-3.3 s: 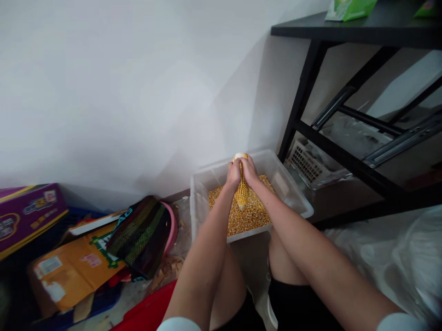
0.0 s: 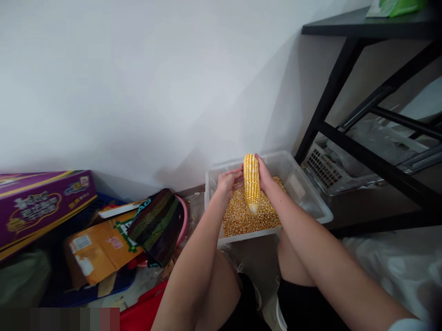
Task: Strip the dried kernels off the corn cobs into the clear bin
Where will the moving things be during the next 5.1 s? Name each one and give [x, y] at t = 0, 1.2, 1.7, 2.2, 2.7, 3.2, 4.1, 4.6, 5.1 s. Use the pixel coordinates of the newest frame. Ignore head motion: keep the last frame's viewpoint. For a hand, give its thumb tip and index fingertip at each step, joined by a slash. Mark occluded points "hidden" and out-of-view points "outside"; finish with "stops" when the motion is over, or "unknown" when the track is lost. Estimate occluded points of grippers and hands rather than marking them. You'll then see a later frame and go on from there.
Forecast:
yellow dried corn cob: hidden [247, 175] [247, 182] [250, 186] [249, 185] [247, 185] [249, 184] stops
left hand: [242, 173]/[242, 170] [255, 180]/[252, 171] [255, 181]/[253, 177] [257, 182]/[255, 180] [257, 182]/[254, 179] [254, 181]/[252, 178] [257, 180]/[254, 178] stops

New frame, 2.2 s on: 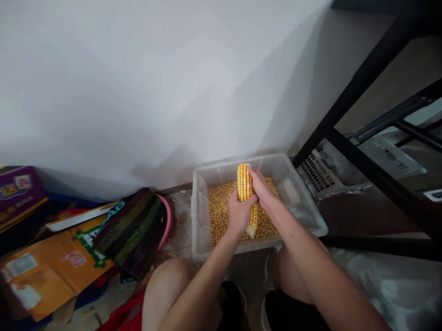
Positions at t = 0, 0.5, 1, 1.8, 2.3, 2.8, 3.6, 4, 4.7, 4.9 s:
right hand: [247, 168]/[247, 173] [249, 167]/[246, 171] [245, 168]/[244, 172] [250, 167]/[247, 171] [254, 161]/[249, 169] [257, 160]/[250, 169] [246, 164]/[245, 167] [254, 161]/[249, 168] [255, 165]/[251, 170] [252, 167]/[251, 169]

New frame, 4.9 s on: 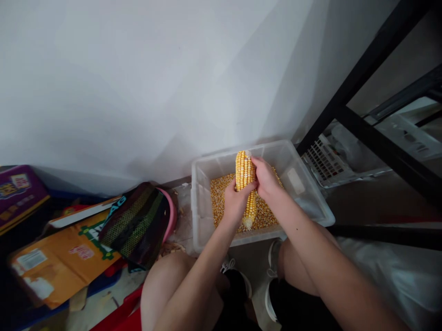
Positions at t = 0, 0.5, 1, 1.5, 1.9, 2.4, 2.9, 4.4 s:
yellow dried corn cob: [246, 188] [246, 188] [244, 188] [246, 187] [244, 188] [244, 188] [243, 185] [235, 177]
left hand: [257, 184]/[252, 179] [256, 185]/[253, 179] [254, 182]/[250, 178] [256, 183]/[252, 178] [253, 184]/[251, 179] [253, 184]/[251, 181] [253, 180]/[251, 178] [248, 179]/[240, 169]

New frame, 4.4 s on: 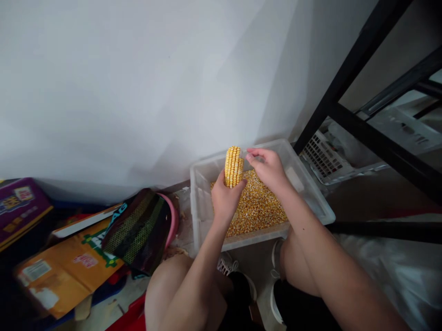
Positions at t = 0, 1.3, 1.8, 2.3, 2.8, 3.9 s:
yellow dried corn cob: [232, 179] [233, 173] [232, 168] [236, 173] [234, 175] [239, 179]
left hand: [245, 180]/[236, 171] [243, 177]/[229, 159] [243, 173]/[231, 156] [247, 176]/[244, 166] [236, 162]/[243, 163] [232, 161]/[253, 170]

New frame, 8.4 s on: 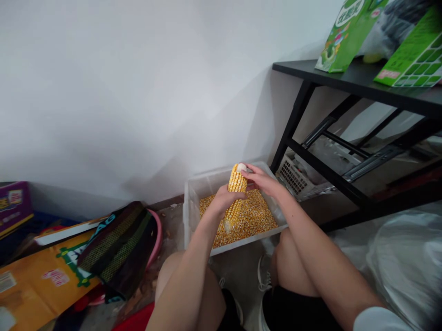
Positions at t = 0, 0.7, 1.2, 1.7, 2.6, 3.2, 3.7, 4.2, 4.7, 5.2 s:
yellow dried corn cob: [235, 194] [235, 194] [234, 194] [233, 193] [231, 193] [230, 193] [229, 192] stops
left hand: [247, 195]/[245, 186] [245, 197]/[241, 191] [245, 196]/[239, 190] [242, 197]/[235, 191] [240, 197]/[229, 191] [240, 196]/[228, 193] [238, 197]/[228, 192] stops
right hand: [242, 170]/[238, 166] [245, 166]/[238, 170] [238, 169]/[234, 171] [237, 167]/[233, 172] [231, 173]/[231, 171] [233, 173]/[230, 176] [230, 174]/[229, 175] [231, 174]/[230, 178] [231, 172]/[229, 178] [229, 175]/[226, 176]

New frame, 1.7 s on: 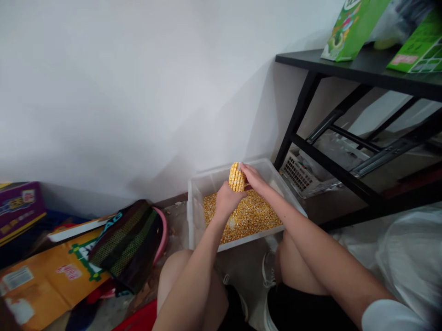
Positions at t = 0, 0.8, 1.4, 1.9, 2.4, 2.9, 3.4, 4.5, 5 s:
left hand: [246, 194]/[238, 188] [243, 194]/[232, 188] [243, 194]/[231, 190] [241, 195]/[230, 189] [241, 194]/[230, 191] [237, 194]/[228, 191] [240, 192]/[227, 190] [251, 193]/[235, 190] [249, 187]/[235, 182]
right hand: [239, 164]/[236, 169] [234, 170]/[234, 169] [235, 170]/[233, 173] [233, 171]/[232, 172] [234, 171]/[233, 175] [234, 169]/[232, 175] [231, 172]/[229, 173] [240, 173]/[235, 173] [243, 171]/[238, 169]

